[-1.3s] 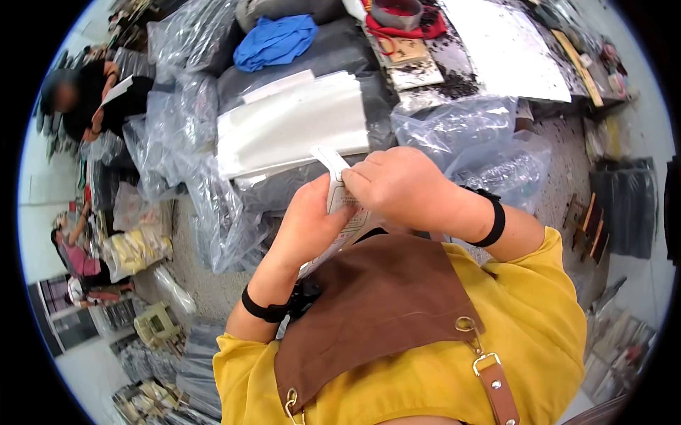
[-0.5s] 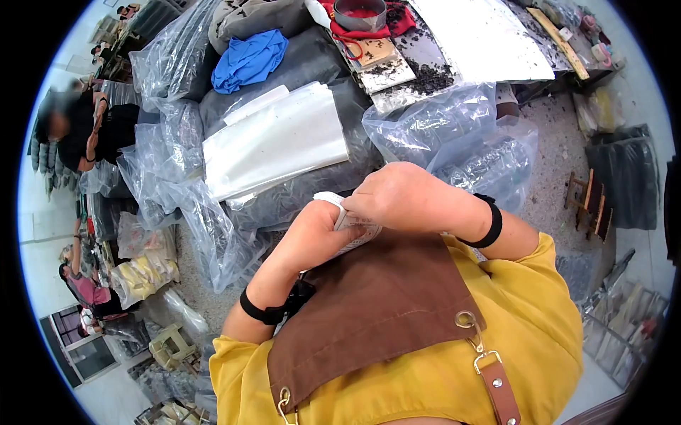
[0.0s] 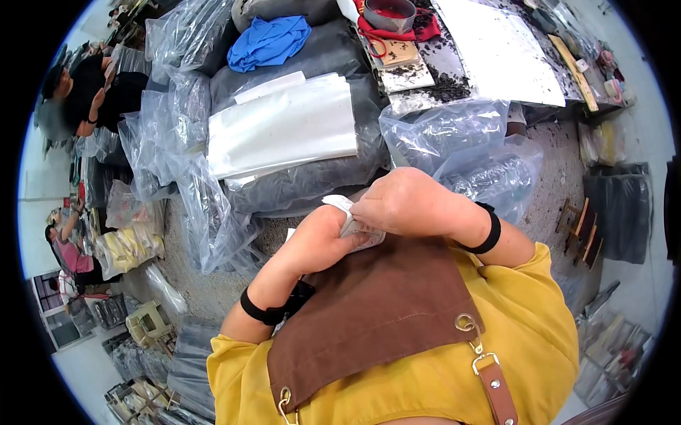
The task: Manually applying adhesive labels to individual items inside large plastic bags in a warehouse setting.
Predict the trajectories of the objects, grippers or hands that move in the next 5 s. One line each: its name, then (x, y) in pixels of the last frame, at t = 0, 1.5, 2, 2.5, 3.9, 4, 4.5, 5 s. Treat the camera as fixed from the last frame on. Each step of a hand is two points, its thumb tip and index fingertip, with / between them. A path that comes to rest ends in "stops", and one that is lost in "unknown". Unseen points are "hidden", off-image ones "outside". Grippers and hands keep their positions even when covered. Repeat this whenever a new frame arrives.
stack of white printed label strips: (351, 223) hidden (328, 183) (322, 177) (293, 295) (305, 296) (311, 289) (366, 255)
small white label: hidden (417, 109) (429, 128) hidden hidden hidden hidden hidden
right hand: (371, 211)/(377, 209) (420, 103)/(419, 104) (429, 119)/(424, 134) (440, 114)/(440, 111) (317, 311)/(333, 300) (327, 313)/(343, 304) (345, 300)/(352, 292) (394, 267)/(397, 263)

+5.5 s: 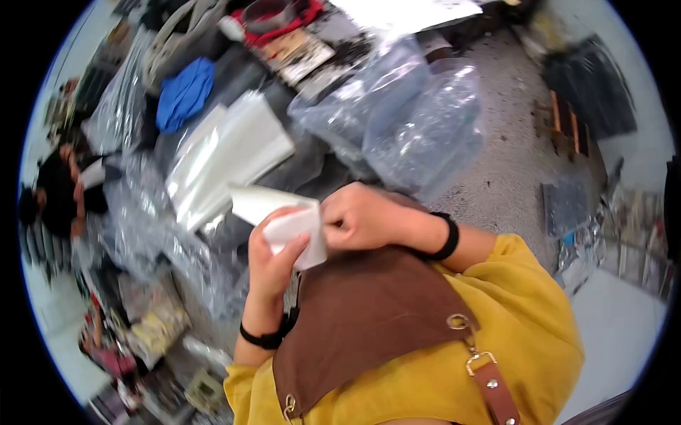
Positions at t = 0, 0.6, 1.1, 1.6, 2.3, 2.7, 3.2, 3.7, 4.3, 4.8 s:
stack of white printed label strips: (292, 225) (282, 236) (264, 219) (288, 197) (496, 306) (546, 312) (561, 317) (592, 298) (610, 241) (603, 94)
small white label: hidden (321, 219) (408, 127) (417, 126) stops
left hand: (307, 235)/(297, 210) (278, 239)/(266, 219) (248, 227)/(240, 219) (240, 277)/(234, 248) (447, 322)/(455, 312) (531, 321)/(536, 315) (554, 321)/(555, 319) (583, 303)/(581, 302) (605, 254)/(604, 248) (603, 107)/(599, 102)
right hand: (327, 226)/(335, 225) (321, 229)/(319, 218) (414, 122)/(413, 119) (325, 135)/(309, 143) (535, 300)/(532, 287) (546, 330)/(558, 326) (553, 327)/(552, 329) (584, 311)/(584, 315) (609, 255)/(611, 254) (633, 145)/(633, 141)

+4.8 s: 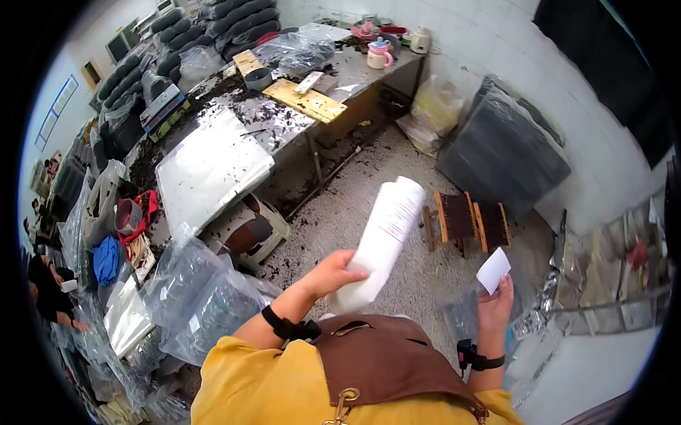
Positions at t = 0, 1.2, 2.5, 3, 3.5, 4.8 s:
stack of white printed label strips: (381, 242) (264, 101) (470, 217) (509, 276) (544, 290) outside
left hand: (367, 275)/(371, 261) (280, 99)/(268, 104) (471, 201)/(470, 212) (499, 265)/(500, 271) (536, 286)/(536, 291) outside
right hand: (501, 278)/(501, 270) (303, 41)/(302, 41) (466, 202)/(472, 210) (505, 277)/(510, 281) (540, 293)/(539, 298) outside

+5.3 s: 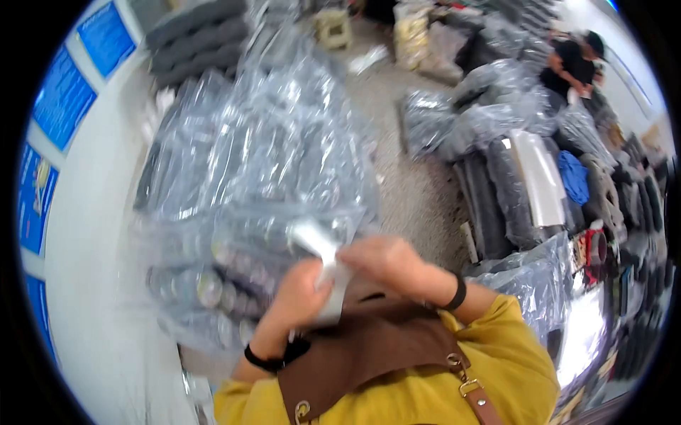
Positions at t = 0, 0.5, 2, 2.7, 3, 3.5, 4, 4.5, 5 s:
stack of white printed label strips: (329, 266) (254, 235) (183, 254) (168, 295) (163, 286) (161, 272) (189, 334) (178, 406) (185, 418)
small white label: hidden hidden (238, 182) (266, 219) (278, 230) (278, 230) (278, 230) hidden hidden
small white label: hidden hidden hidden hidden hidden hidden hidden (170, 318) (191, 310)
left hand: (330, 280)/(327, 263) (259, 255)/(260, 238) (177, 276)/(178, 265) (169, 304)/(168, 299) (167, 297)/(166, 289) (160, 285)/(158, 273) (195, 336)/(191, 334) (179, 409)/(173, 402) (185, 419)/(180, 415)
right hand: (356, 263)/(348, 254) (269, 239)/(260, 227) (248, 175)/(246, 179) (273, 221)/(270, 217) (276, 257)/(282, 254) (173, 271)/(174, 267) (188, 320)/(180, 322) (164, 313)/(166, 317) (187, 307)/(189, 304)

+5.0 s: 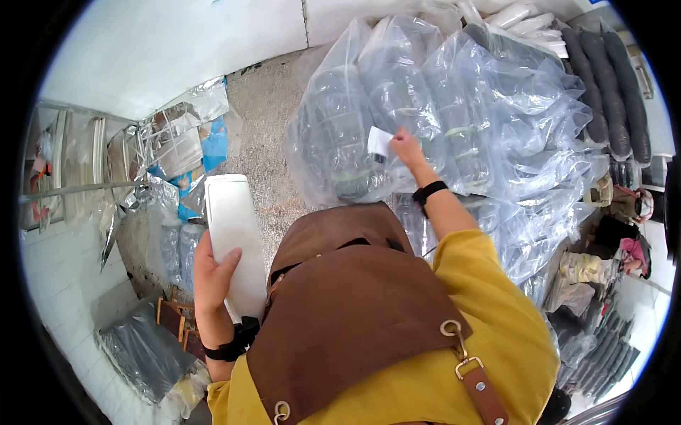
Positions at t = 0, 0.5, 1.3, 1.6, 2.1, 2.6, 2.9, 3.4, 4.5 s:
stack of white printed label strips: (236, 242) (240, 219) (225, 227) (212, 243) (197, 269) (194, 261) (197, 270) (220, 267) (247, 245)
small white label: (380, 142) (370, 146) (354, 152) stops
left hand: (236, 248)/(230, 225) (242, 226)/(234, 203) (197, 222)/(195, 199) (197, 276)/(210, 223) (179, 279)/(200, 243) (202, 271)/(205, 233) (227, 297)/(228, 247) (245, 294)/(256, 250) (259, 270)/(263, 230)
right hand: (389, 142)/(391, 141) (340, 152)/(343, 155) (264, 245)/(258, 203) (247, 236)/(234, 207) (232, 277)/(212, 240) (256, 310)/(225, 277) outside (224, 274)/(236, 265) (226, 231)/(231, 210)

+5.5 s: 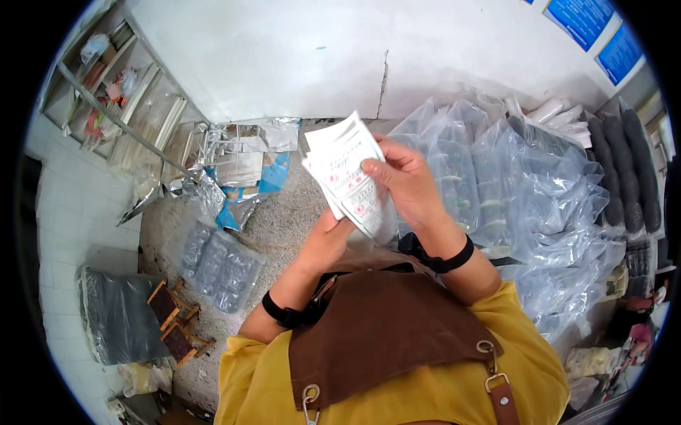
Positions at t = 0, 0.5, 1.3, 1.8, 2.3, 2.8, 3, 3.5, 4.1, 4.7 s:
stack of white printed label strips: (349, 178) (346, 180) (358, 238) (459, 241) (510, 211) (498, 215) (503, 215) (491, 209) (444, 185) (467, 165)
small white label: hidden hidden hidden hidden hidden hidden hidden (509, 181) (509, 173) (510, 165)
left hand: (357, 212)/(365, 190) (349, 210)/(356, 190) (365, 243)/(370, 231) (471, 263)/(463, 252) (511, 228)/(508, 212) (501, 222)/(498, 214) (501, 219)/(498, 211) (491, 212)/(490, 205) (448, 195)/(441, 184) (472, 160)/(456, 146)
right hand: (370, 154)/(360, 144) (369, 145)/(358, 137) (372, 236)/(377, 215) (466, 249)/(471, 245) (516, 218)/(519, 201) (503, 211)/(503, 208) (509, 196)/(504, 201) (495, 187)/(494, 188) (464, 180)/(464, 176) (487, 188)/(483, 177)

